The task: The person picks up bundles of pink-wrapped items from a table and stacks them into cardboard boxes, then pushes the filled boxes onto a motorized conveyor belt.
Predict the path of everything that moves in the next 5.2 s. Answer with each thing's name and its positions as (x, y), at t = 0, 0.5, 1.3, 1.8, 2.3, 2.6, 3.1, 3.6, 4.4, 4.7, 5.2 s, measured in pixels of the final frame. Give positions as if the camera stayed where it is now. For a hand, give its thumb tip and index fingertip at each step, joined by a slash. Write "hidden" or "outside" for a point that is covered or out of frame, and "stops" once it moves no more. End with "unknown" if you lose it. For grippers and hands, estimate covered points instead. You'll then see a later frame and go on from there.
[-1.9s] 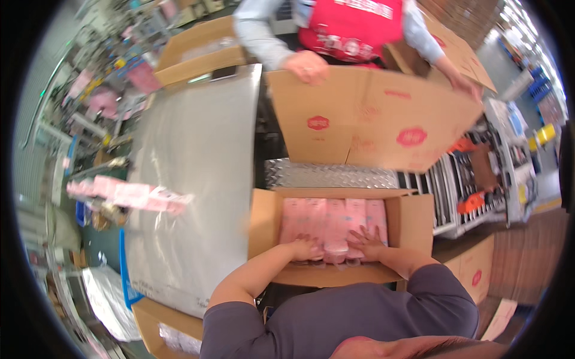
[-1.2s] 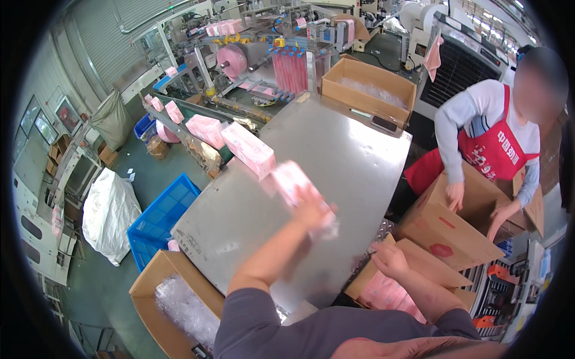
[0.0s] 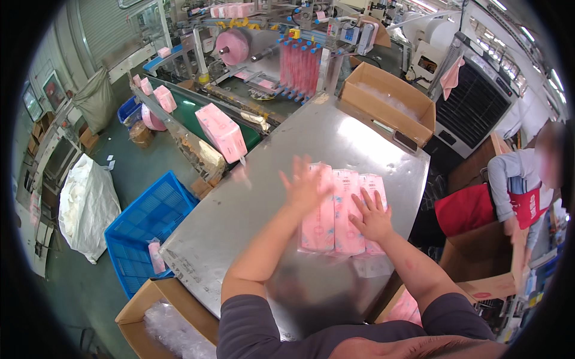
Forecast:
brown cardboard box: (406, 303) (406, 303) (406, 303) (406, 303) (406, 303) (406, 303) (406, 303) (406, 303) (424, 308) (433, 309) (435, 314)
bundle of pink tissue packs: (346, 207) (346, 212) (351, 281) (350, 277) (367, 286) (501, 287) (468, 317) (467, 312) (484, 312) (484, 312) hidden
left hand: (332, 187)/(321, 165) (312, 223)/(301, 209) (295, 159)/(273, 139) (263, 310)/(263, 303) (227, 268)/(246, 258) (289, 260)/(306, 242) (412, 282)/(398, 284) (388, 334)/(397, 323) (389, 330)/(397, 309) (401, 313)/(410, 292) (393, 290)/(383, 277)

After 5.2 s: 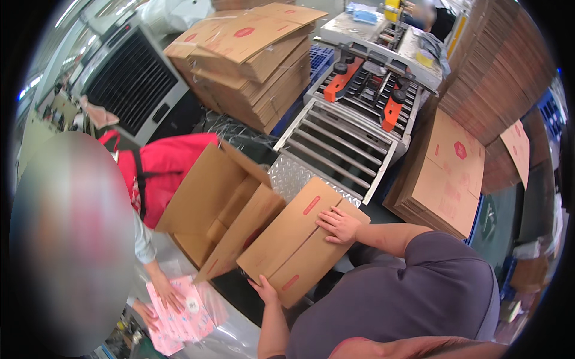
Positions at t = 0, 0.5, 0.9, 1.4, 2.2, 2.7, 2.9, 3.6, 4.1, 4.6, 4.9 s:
brown cardboard box: (303, 241) (352, 118) (375, 82) (386, 84) (386, 84) (386, 84) hidden hidden hidden hidden hidden
brown cardboard box: (449, 175) (449, 175) (449, 175) (449, 175) (486, 186) (320, 277) (316, 264) (308, 225) (306, 237) (292, 259) (297, 232)
left hand: (261, 277)/(249, 277) (313, 179)/(307, 186) (326, 134)/(319, 143) (324, 243)/(319, 249) (295, 285)/(267, 273) (265, 321)/(253, 328) (284, 305)/(266, 304) (313, 282)/(302, 283) (316, 271)/(296, 253) (264, 293)/(243, 297) (251, 292)/(259, 283)
right hand: (327, 238)/(319, 221) (344, 140)/(336, 130) (363, 105)/(358, 95) (410, 213)/(410, 191) (480, 174)/(493, 176) (375, 169)/(378, 143) (348, 212)/(333, 200) (333, 176)/(308, 163) (303, 220)/(283, 219) (319, 193)/(308, 178) (353, 188)/(350, 190)

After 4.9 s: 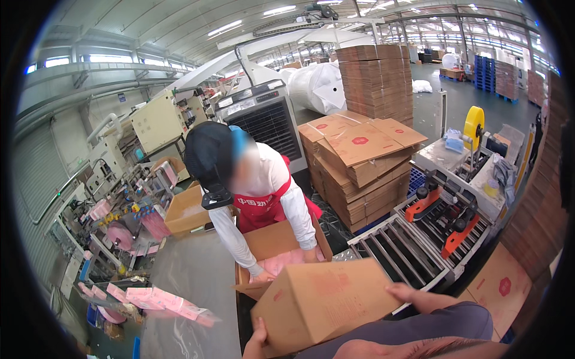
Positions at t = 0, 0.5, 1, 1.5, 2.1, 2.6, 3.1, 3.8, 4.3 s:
brown cardboard box: (323, 301) (335, 297) (327, 307) (333, 310) (311, 310) (297, 315) stops
left hand: (259, 316)/(269, 319) (284, 312)/(283, 312) (264, 322)/(253, 314) (275, 320)/(262, 309) (263, 334)/(251, 323) outside outside outside outside
right hand: (384, 288)/(383, 291) (290, 343)/(285, 337) (403, 278)/(407, 278) (407, 280)/(411, 284) (381, 288)/(384, 266) (374, 298)/(374, 282) (376, 297)/(378, 293) (376, 302)/(378, 292) (369, 310)/(374, 301)

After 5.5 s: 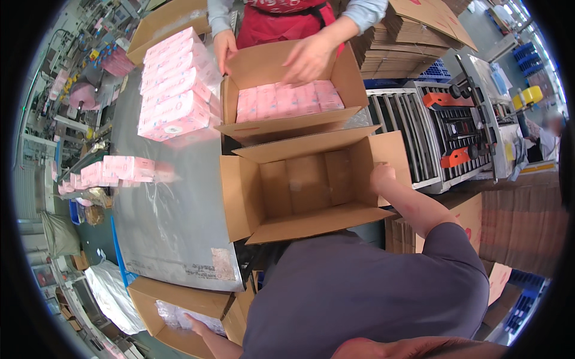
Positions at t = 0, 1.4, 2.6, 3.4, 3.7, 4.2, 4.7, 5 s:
bundle of pink tissue packs: (128, 169) (152, 157) (161, 141) (146, 147) (145, 197) (165, 215) (146, 183) (312, 214)
left hand: (182, 313)/(189, 322) (202, 326)/(195, 335) (124, 146)/(118, 144) (122, 169)/(120, 169) (151, 227)/(144, 222) (149, 253)/(156, 242) (109, 214)/(119, 195) (227, 174)/(255, 180)
right hand: (365, 188)/(374, 172) (160, 182)/(142, 167) (160, 151)/(161, 126) (153, 135)/(161, 102) (166, 168)/(160, 134) (168, 157)/(170, 167) (218, 45)/(207, 59) (402, 122)/(387, 124)

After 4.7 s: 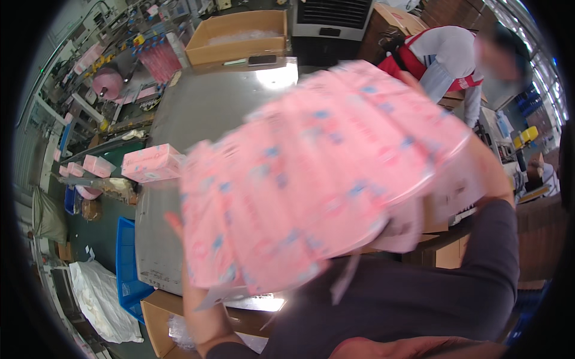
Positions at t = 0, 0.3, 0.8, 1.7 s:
bundle of pink tissue packs: (314, 171) (419, 210) (362, 210) (351, 217)
pink tissue pack: (153, 163) (153, 163) (153, 163) (212, 168)
left hand: (183, 210)/(207, 189) (334, 185)/(353, 192) (327, 243)/(327, 221) (218, 159)/(201, 152)
right hand: (389, 80)/(365, 84) (453, 154)/(441, 156) (382, 230)/(376, 210) (321, 207)/(311, 198)

